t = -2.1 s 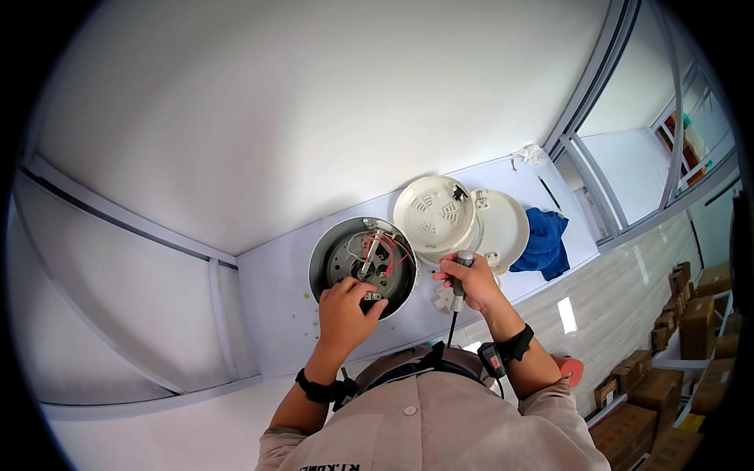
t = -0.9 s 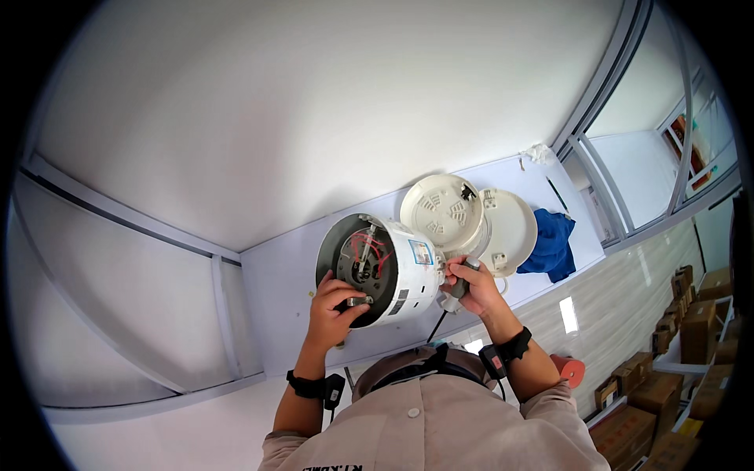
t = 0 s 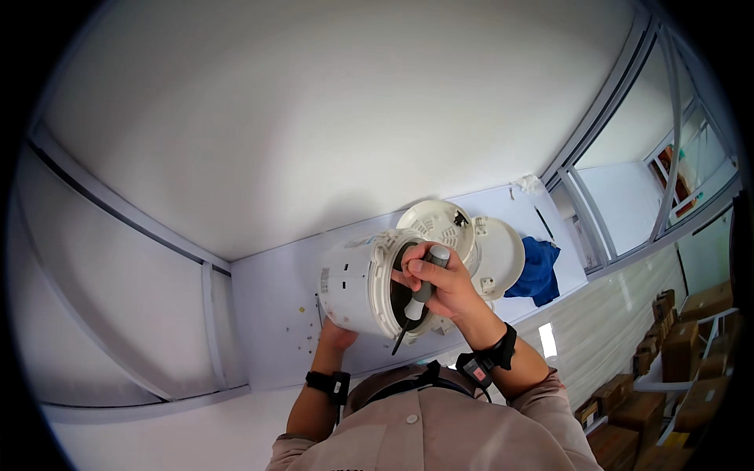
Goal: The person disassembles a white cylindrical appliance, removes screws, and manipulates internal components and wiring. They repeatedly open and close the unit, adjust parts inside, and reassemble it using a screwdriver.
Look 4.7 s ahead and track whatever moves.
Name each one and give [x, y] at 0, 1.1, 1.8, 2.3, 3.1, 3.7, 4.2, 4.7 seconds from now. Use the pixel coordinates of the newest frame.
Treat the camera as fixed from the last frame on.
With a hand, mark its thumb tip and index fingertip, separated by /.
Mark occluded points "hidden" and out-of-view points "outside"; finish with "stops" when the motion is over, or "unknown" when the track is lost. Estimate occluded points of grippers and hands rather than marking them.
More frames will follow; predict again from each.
white cylindrical cooker body: [375, 284] [390, 293] stops
gray-handled screwdriver: [418, 300] [382, 314] [406, 303] [410, 299] [469, 317] [452, 324] stops
small metal screw: hidden hidden hidden [375, 304] [379, 335] [366, 333] stops
left hand: [346, 294]/[355, 281] [338, 301]/[359, 304] [373, 316]/[370, 303] [372, 311]/[370, 305] [369, 335]/[376, 329] [356, 334]/[366, 331] [353, 327]/[363, 325] [360, 331]/[365, 324]
right hand: [412, 264]/[411, 259] [371, 291]/[372, 287] [379, 312]/[377, 299] [380, 310]/[386, 301] [530, 297]/[513, 289] [508, 314]/[497, 298] [503, 313]/[493, 303] [503, 312]/[493, 297]

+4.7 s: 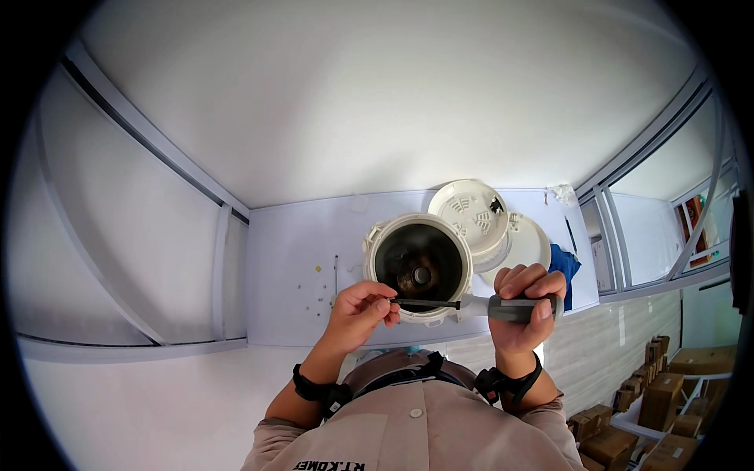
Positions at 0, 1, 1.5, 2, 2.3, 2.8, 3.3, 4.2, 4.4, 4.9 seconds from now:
gray-handled screwdriver: [489, 307] [472, 285] [452, 285] [426, 288] [410, 285] [411, 273] [410, 274] [399, 276] stops
left hand: [384, 302]/[390, 296] [400, 302]/[402, 295] [410, 316]/[401, 270] [408, 328]/[387, 268] [408, 328]/[386, 269] [408, 330]/[387, 272] [409, 331]/[387, 274] [409, 329]/[387, 274] [410, 326]/[387, 273] [404, 310]/[396, 280]
right hand: [544, 307]/[532, 291] [472, 298]/[509, 249] [452, 300]/[481, 260] [422, 306]/[431, 271] [407, 302]/[409, 267] [408, 287]/[413, 253] [408, 290]/[412, 256] [394, 297]/[391, 256] [393, 292]/[383, 254] [378, 292]/[394, 277]

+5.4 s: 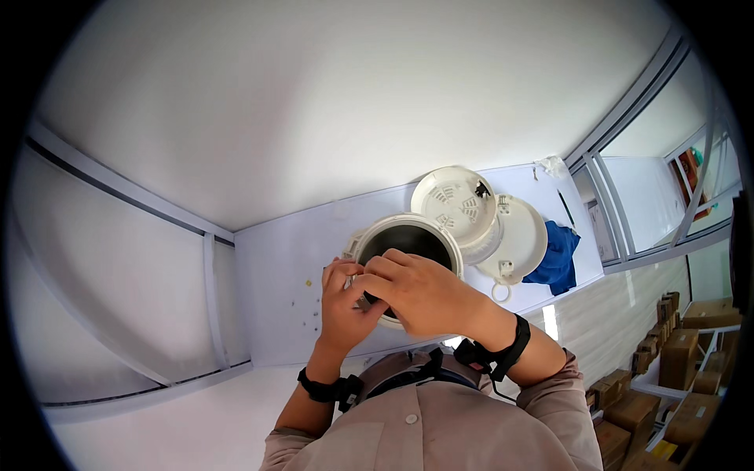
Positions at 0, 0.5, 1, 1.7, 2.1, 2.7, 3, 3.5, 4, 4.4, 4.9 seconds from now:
white cylindrical cooker body: [405, 266] [405, 267] [405, 268] [406, 266] [407, 267] [406, 268] [405, 270] [406, 271] [408, 274] [409, 280] [409, 287]
gray-handled screwdriver: [375, 286] [373, 285] [374, 285] [382, 280] [379, 284] [389, 294] [393, 299] [407, 299] [417, 318] [421, 328] [421, 334]
left hand: [384, 296]/[375, 273] [383, 292]/[373, 265] [387, 292]/[372, 250] [388, 292]/[375, 247] [390, 290]/[381, 248] [342, 289]/[329, 267] [338, 292]/[362, 290] [352, 287]/[373, 278] [352, 292]/[373, 278] [347, 295]/[367, 282] [343, 300]/[362, 287]
right hand: [383, 299]/[362, 284] [372, 296]/[379, 271] [373, 300]/[387, 270] [382, 295]/[391, 271] [377, 300]/[391, 273] [392, 300]/[392, 286] [387, 312]/[391, 291] [403, 313]/[411, 290] [419, 339]/[423, 318] [427, 351]/[430, 334] [427, 357]/[433, 342]

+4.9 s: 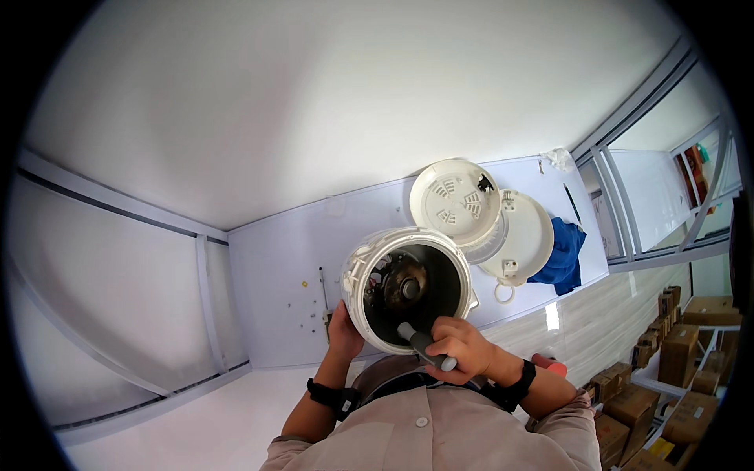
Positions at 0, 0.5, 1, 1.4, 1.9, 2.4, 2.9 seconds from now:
white cylindrical cooker body: [408, 290] [405, 291] [397, 290] [386, 287] [374, 283] [373, 281] [400, 266]
gray-handled screwdriver: [421, 341] [418, 342] [419, 338] [420, 333] [442, 314] [450, 302] hidden
left hand: [340, 301]/[360, 286] [328, 302]/[354, 285] [319, 307]/[337, 286] [316, 311]/[329, 289] [342, 316]/[340, 309] [359, 317]/[350, 311] [353, 316]/[345, 299]
right hand: [427, 365]/[432, 351] [421, 368]/[429, 350] [422, 359]/[437, 339] [425, 349]/[437, 330] [445, 322]/[452, 305] [452, 288]/[447, 292] [464, 290]/[463, 263]

